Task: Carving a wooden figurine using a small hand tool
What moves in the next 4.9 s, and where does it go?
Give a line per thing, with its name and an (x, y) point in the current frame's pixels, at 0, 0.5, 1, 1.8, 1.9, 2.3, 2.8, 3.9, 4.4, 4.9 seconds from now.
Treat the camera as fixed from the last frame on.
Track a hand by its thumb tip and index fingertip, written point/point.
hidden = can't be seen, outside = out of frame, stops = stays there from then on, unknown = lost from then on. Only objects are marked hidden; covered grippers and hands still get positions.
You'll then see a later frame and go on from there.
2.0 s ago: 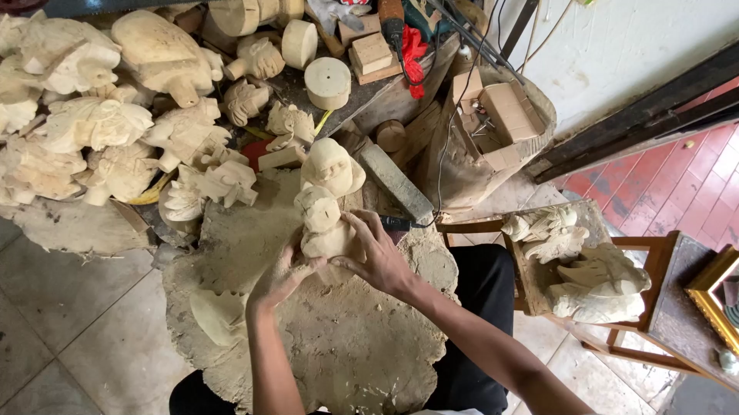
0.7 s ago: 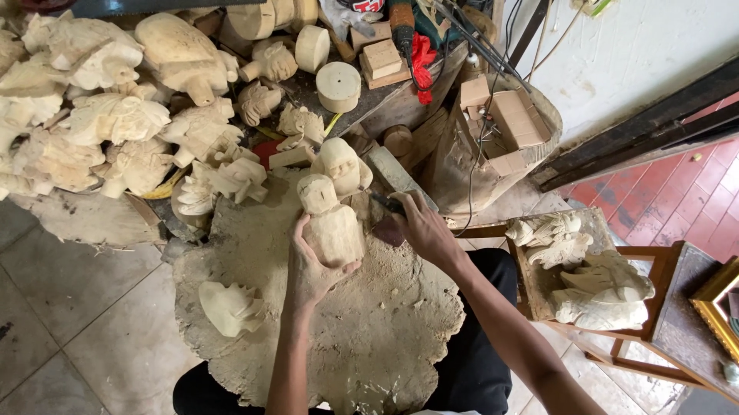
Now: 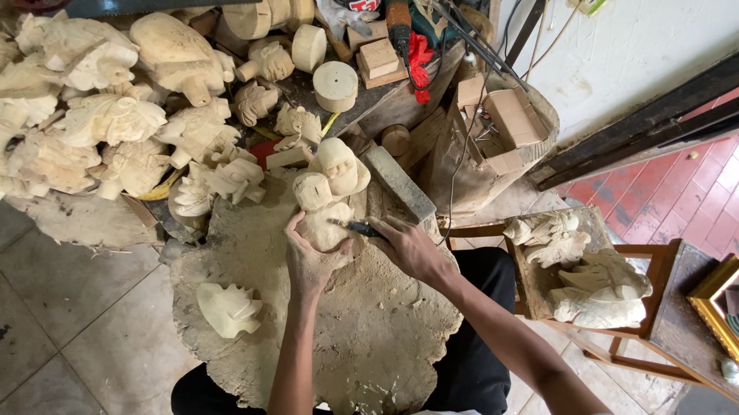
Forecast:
black-handled carving knife: (360, 228) (359, 226) (360, 220) (362, 221) (362, 220) (362, 222) (359, 227) (347, 232) (355, 205) (346, 211)
right hand: (371, 243)/(369, 226) (370, 241)/(367, 222) (370, 237)/(368, 219) (371, 233)/(365, 213) (370, 231)/(361, 213) (369, 234)/(353, 215) (368, 236)/(352, 225) (357, 242)/(343, 231) (361, 219)/(346, 194) (354, 222)/(337, 206)

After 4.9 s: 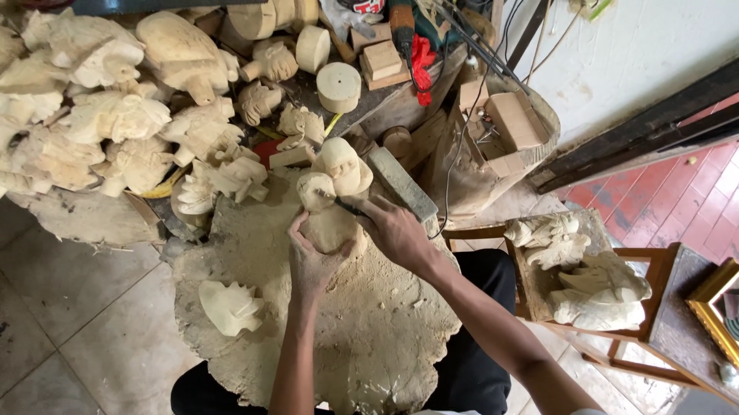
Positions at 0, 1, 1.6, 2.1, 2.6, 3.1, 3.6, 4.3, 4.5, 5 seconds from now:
black-handled carving knife: (352, 209) (361, 217) (361, 218) (360, 218) (361, 216) (367, 216) (362, 220) (360, 226) stops
right hand: (359, 220)/(342, 204) (368, 228)/(354, 214) (370, 231)/(354, 217) (365, 230)/(353, 208) (369, 232)/(361, 216) (369, 226)/(364, 218) (367, 237)/(361, 224) (362, 234)/(353, 227) (359, 240)/(350, 223) (367, 241)/(357, 228)

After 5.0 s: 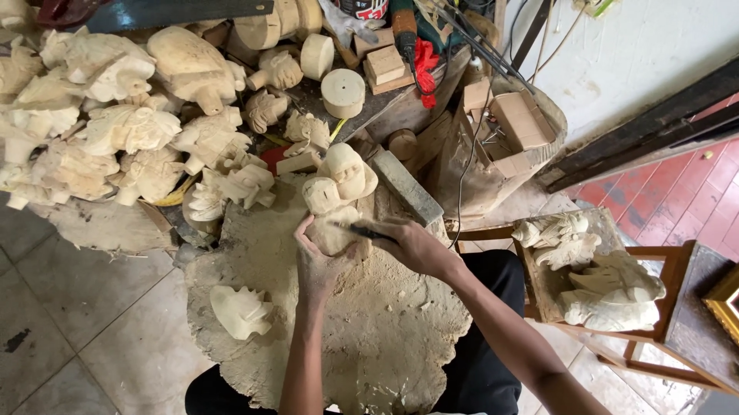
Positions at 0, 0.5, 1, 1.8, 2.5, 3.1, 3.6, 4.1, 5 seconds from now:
rough wooden figurine: (330, 218) (330, 218) (331, 216) (334, 215) (334, 217) (333, 226) (333, 233) (335, 232) (322, 222)
black-handled carving knife: (365, 232) (368, 220) (367, 229) (364, 232) (371, 225) (369, 229) (365, 237) (364, 247) (351, 233)
left hand: (363, 246)/(312, 216) (360, 245)/(311, 217) (361, 246)/(312, 218) (360, 250)/(313, 214) (367, 249)/(316, 212) (354, 269)/(307, 217) (338, 286)/(312, 224) (343, 283)/(315, 221) (347, 268)/(309, 203)
right hand: (372, 244)/(362, 231) (373, 234)/(367, 225) (369, 242)/(362, 231) (378, 241)/(373, 220) (379, 241)/(377, 227) (380, 248)/(377, 238) (377, 253)/(375, 250) (377, 260)/(374, 254) (361, 244)/(350, 238)

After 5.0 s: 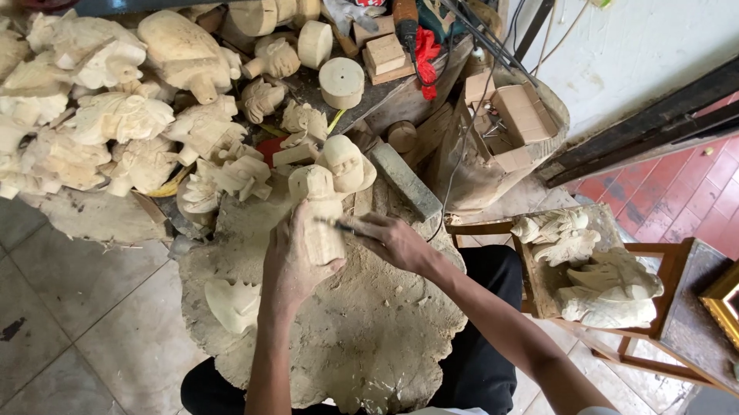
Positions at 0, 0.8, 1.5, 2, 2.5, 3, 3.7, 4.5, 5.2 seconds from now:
black-handled carving knife: (348, 228) (354, 228) (352, 228) (352, 231) (351, 244) (348, 257) (354, 246) (373, 226) (366, 225)
left hand: (344, 264)/(305, 198) (344, 265)/(302, 199) (341, 267)/(302, 200) (346, 263)/(306, 200) (342, 271)/(304, 206) (335, 265)/(301, 206) (334, 269)/(303, 206) (336, 248)/(291, 203) (345, 240)/(312, 200)
right hand: (357, 240)/(346, 233) (366, 246)/(359, 238) (363, 244)/(362, 238) (363, 247)/(361, 244) (365, 258)/(355, 248) (362, 266)/(350, 258) (367, 257)/(355, 247) (380, 239)/(373, 222) (376, 238)/(368, 224)

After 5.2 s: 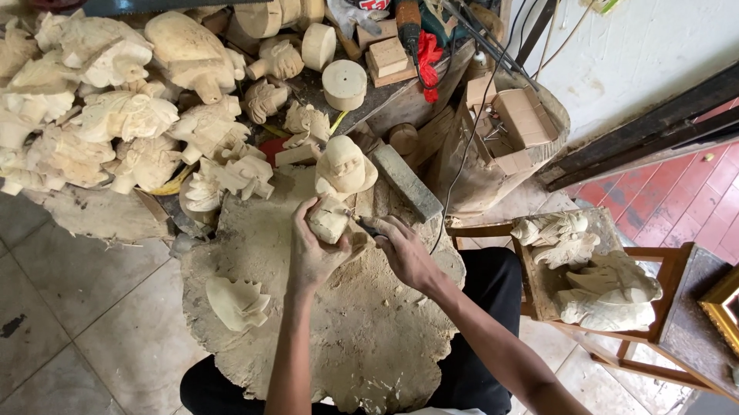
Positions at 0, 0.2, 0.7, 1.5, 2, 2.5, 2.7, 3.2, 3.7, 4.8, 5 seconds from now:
rough wooden figurine: (329, 220) (331, 221) (326, 218) (323, 218) (317, 208) stops
black-handled carving knife: (367, 226) (366, 224) (362, 223) (367, 232) (349, 224) (357, 226) (356, 224) (353, 219) stops
left hand: (346, 241)/(313, 200) (350, 232)/(315, 204) (354, 227)/(319, 198) (348, 224)/(313, 199) (338, 220)/(302, 194) stops
right hand: (377, 239)/(369, 224) (379, 239)/(366, 223) (374, 240)/(362, 226) (374, 241)/(361, 233) (360, 241)/(355, 235) (361, 239)/(354, 233) (362, 237)/(354, 234) (361, 235)/(355, 229) (359, 235)/(350, 225) stops

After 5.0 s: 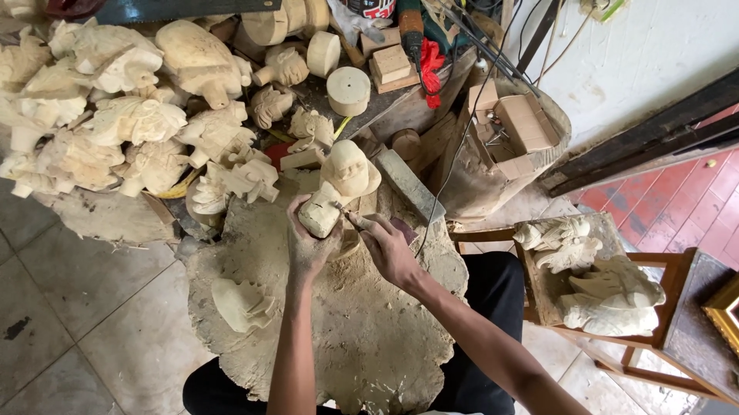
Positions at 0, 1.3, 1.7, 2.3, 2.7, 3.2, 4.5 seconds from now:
black-handled carving knife: (354, 219) (345, 232) (350, 227) (348, 227) (351, 231) (358, 224) (356, 223)
right hand: (362, 235)/(352, 222) (357, 248)/(349, 242) (362, 244)/(354, 238) (361, 241)/(352, 232) (360, 244)/(351, 238) (365, 242)/(360, 237) (363, 241)/(355, 228)

